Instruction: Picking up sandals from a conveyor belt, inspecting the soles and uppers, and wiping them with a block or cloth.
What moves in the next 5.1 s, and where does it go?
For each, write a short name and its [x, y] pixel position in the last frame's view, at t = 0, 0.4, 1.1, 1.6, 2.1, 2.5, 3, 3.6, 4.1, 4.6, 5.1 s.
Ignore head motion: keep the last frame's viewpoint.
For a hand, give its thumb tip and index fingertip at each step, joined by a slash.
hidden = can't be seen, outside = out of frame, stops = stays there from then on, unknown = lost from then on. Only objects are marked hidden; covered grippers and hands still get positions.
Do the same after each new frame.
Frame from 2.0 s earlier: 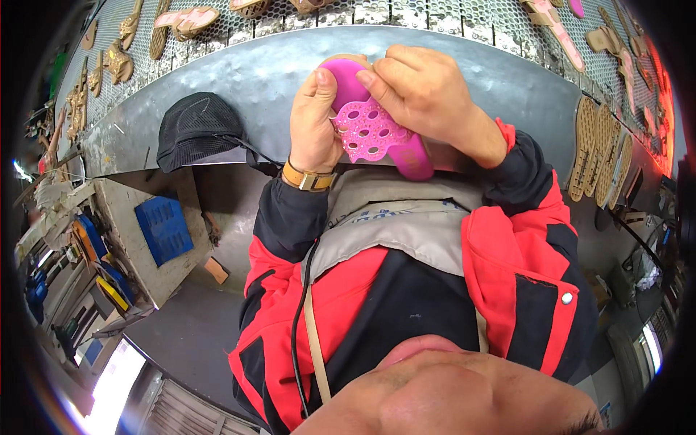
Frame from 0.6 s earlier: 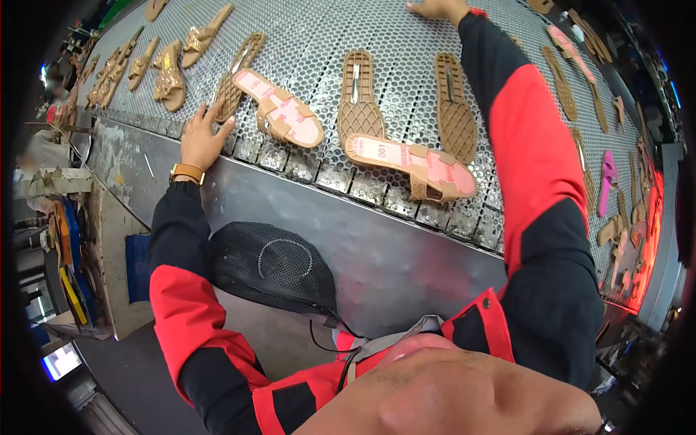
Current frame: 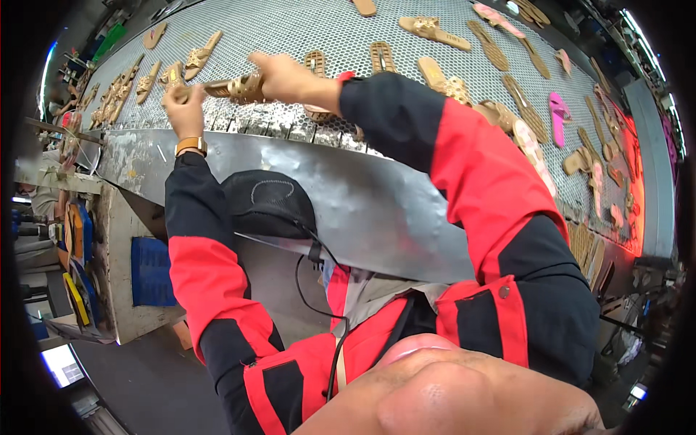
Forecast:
tan rhinestone sandal upper: [241, 89] [509, 223] [487, 275] [474, 276] [477, 279] [481, 266] [482, 263] [480, 258] [453, 239] [460, 234] [451, 226]
brown lattice sole: [198, 91] [329, 192] [454, 250] hidden hidden hidden hidden hidden hidden hidden hidden
left hand: [196, 83]/[184, 83] [238, 145]/[265, 123] [407, 197]/[439, 198] [423, 212]/[448, 208] [421, 217]/[455, 221] [409, 205]/[446, 186] [446, 219]/[448, 199] [403, 193]/[429, 188] [380, 179]/[413, 186] [414, 184]/[425, 180] [382, 160]/[390, 149]
right hand: [264, 84]/[255, 65] [520, 179]/[514, 134] [463, 264]/[460, 250] [453, 262]/[450, 249] [451, 261]/[449, 250] [450, 257]/[456, 240] [447, 257]/[459, 237] [455, 224]/[442, 201] [427, 238]/[441, 219] [429, 231]/[444, 213] [432, 204]/[426, 207]

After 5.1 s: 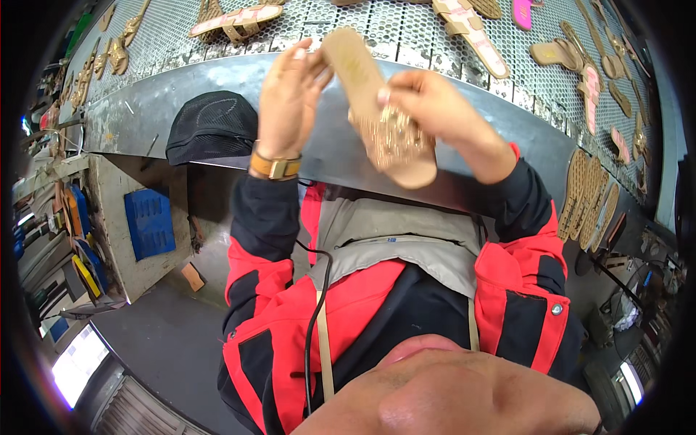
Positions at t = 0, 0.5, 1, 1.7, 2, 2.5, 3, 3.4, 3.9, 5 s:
tan rhinestone sandal upper: [381, 111] [272, 5] stops
tan rhinestone sandal upper: hidden outside [332, 7] [442, 145] [417, 154] [406, 152] [407, 155] [412, 157] [408, 148] [406, 134]
brown lattice sole: [208, 13] [208, 13] [194, 7] [395, 129] [368, 125] hidden hidden hidden hidden hidden
left hand: [301, 49]/[319, 38] [192, 48]/[182, 49] [191, 30]/[184, 26] [279, 62]/[350, 38] [332, 88]/[383, 68] [334, 88]/[388, 77] [332, 94]/[391, 84] [333, 110]/[392, 104] [339, 99]/[393, 79] [355, 75]/[384, 72]
right hand: [379, 95]/[378, 101] [265, 5]/outside outside [447, 159]/[435, 126] [428, 154]/[417, 142] [417, 153]/[406, 139] [417, 154]/[407, 140] [418, 155]/[415, 143] [408, 157]/[418, 139] [406, 137]/[403, 101]

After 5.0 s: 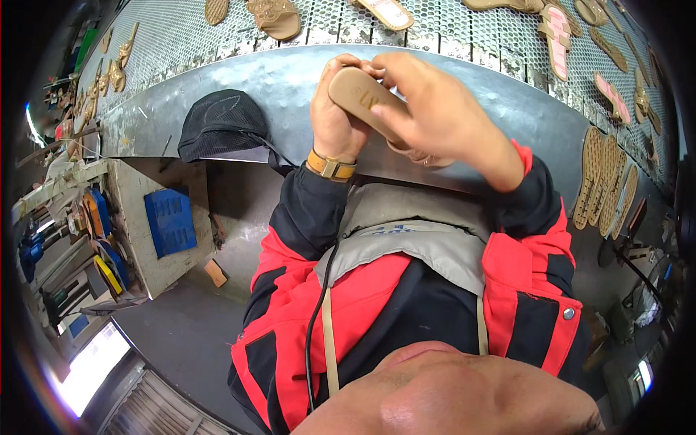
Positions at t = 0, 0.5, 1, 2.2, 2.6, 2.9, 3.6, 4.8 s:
tan rhinestone sandal upper: [378, 111] [353, 96] [357, 92] outside stops
tan rhinestone sandal upper: hidden hidden hidden hidden outside [473, 37] [440, 133] [451, 149]
brown lattice sole: [216, 10] [216, 10] [216, 10] [204, 3] [189, 6] [193, 10] [399, 93] hidden
pink and tan H-strap sandal upper: [385, 11] [385, 11] [385, 11] outside hidden hidden hidden hidden
left hand: [330, 62]/[358, 56] [300, 62]/[338, 61] [318, 57]/[345, 59] [223, 20]/[205, 20] [162, 24]/[171, 27] [131, 52]/[128, 38] [366, 62]/[422, 56] [380, 103]/[445, 91]
right hand: [384, 115]/[376, 80] [373, 125]/[382, 91] [374, 121]/[381, 84] outside [370, 7]/outside [476, 49]/[456, 29] [445, 139]/[439, 126] [456, 151]/[449, 137]

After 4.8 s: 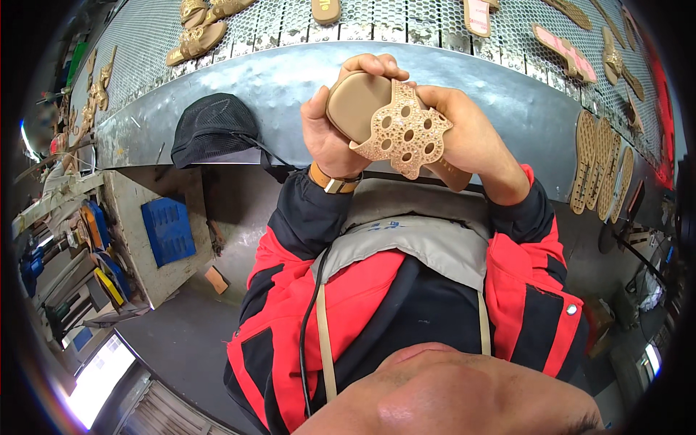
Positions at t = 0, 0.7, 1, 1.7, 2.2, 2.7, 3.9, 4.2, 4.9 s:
tan rhinestone sandal upper: [394, 125] [393, 115] [419, 94] [386, 111] [406, 88] [365, 90] [357, 84] [346, 49] [353, 72]
left hand: [309, 88]/[371, 67] [364, 71]/[381, 47] [379, 81]/[402, 79] [376, 78]/[374, 59] [315, 68]/[348, 71] [327, 63]/[347, 57] [343, 52]/[348, 45] [298, 64]/[314, 67] [363, 97]/[371, 95]
right hand: [405, 128]/[399, 117] [403, 129]/[414, 112] [418, 93]/[412, 86] [396, 123]/[409, 106] [435, 62]/[428, 38] [390, 109]/[393, 79] [367, 106]/[374, 74] [387, 102]/[400, 73] [395, 99]/[385, 109]

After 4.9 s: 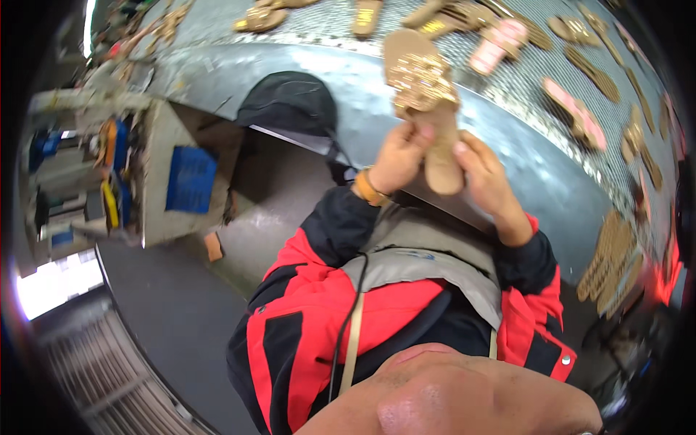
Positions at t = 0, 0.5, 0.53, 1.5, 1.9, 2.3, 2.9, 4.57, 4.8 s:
tan rhinestone sandal upper: [426, 103] [463, 136] [464, 137] [430, 157] [396, 2] stops
tan rhinestone sandal upper: hidden hidden hidden hidden hidden hidden hidden [564, 49] [633, 70]
brown lattice sole: outside outside outside outside outside outside outside [494, 87] [524, 103]
left hand: [429, 129]/[435, 130] [462, 158]/[464, 135] [462, 160]/[464, 133] [395, 90]/[416, 95] outside outside outside [482, 20]/[499, 16] [522, 33]/[537, 39]
right hand: [457, 141]/[444, 147] [478, 130]/[465, 112] [477, 131]/[466, 114] [424, 101]/[436, 106] [453, 56]/[464, 38] [470, 64]/[473, 52] [479, 54]/[479, 41] [591, 88]/[575, 37] [645, 93]/[625, 47]

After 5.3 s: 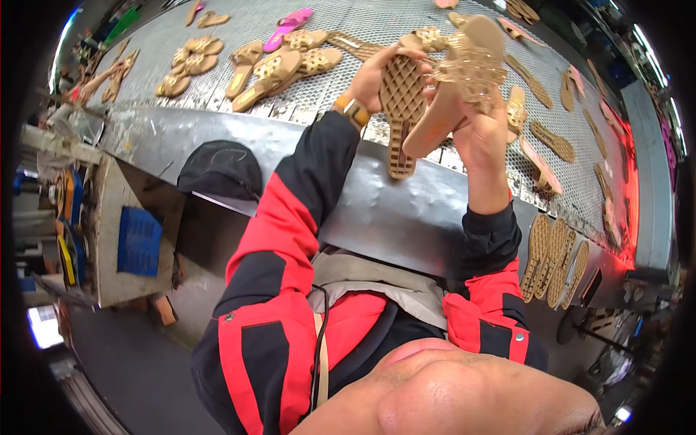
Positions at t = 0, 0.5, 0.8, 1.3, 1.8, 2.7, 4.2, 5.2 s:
tan rhinestone sandal upper: [457, 87] [393, 130] [387, 134] [393, 136] [402, 144] [414, 136] [449, 114] [447, 151]
brown lattice sole: [402, 112] [384, 157] [390, 171] [398, 176] [414, 182] hidden hidden hidden
left hand: [392, 44]/[421, 55] [346, 84]/[373, 78] [348, 82]/[378, 81] [355, 86]/[385, 84] [362, 89]/[409, 86] [420, 112]/[425, 100] [374, 88]/[398, 89] [421, 109]/[446, 118]
right hand: [462, 90]/[463, 63] [396, 129]/[391, 117] [401, 140]/[390, 124] [405, 140]/[397, 127] [406, 145]/[405, 131] [417, 153]/[423, 139] [492, 124]/[494, 105] [451, 173]/[465, 148]

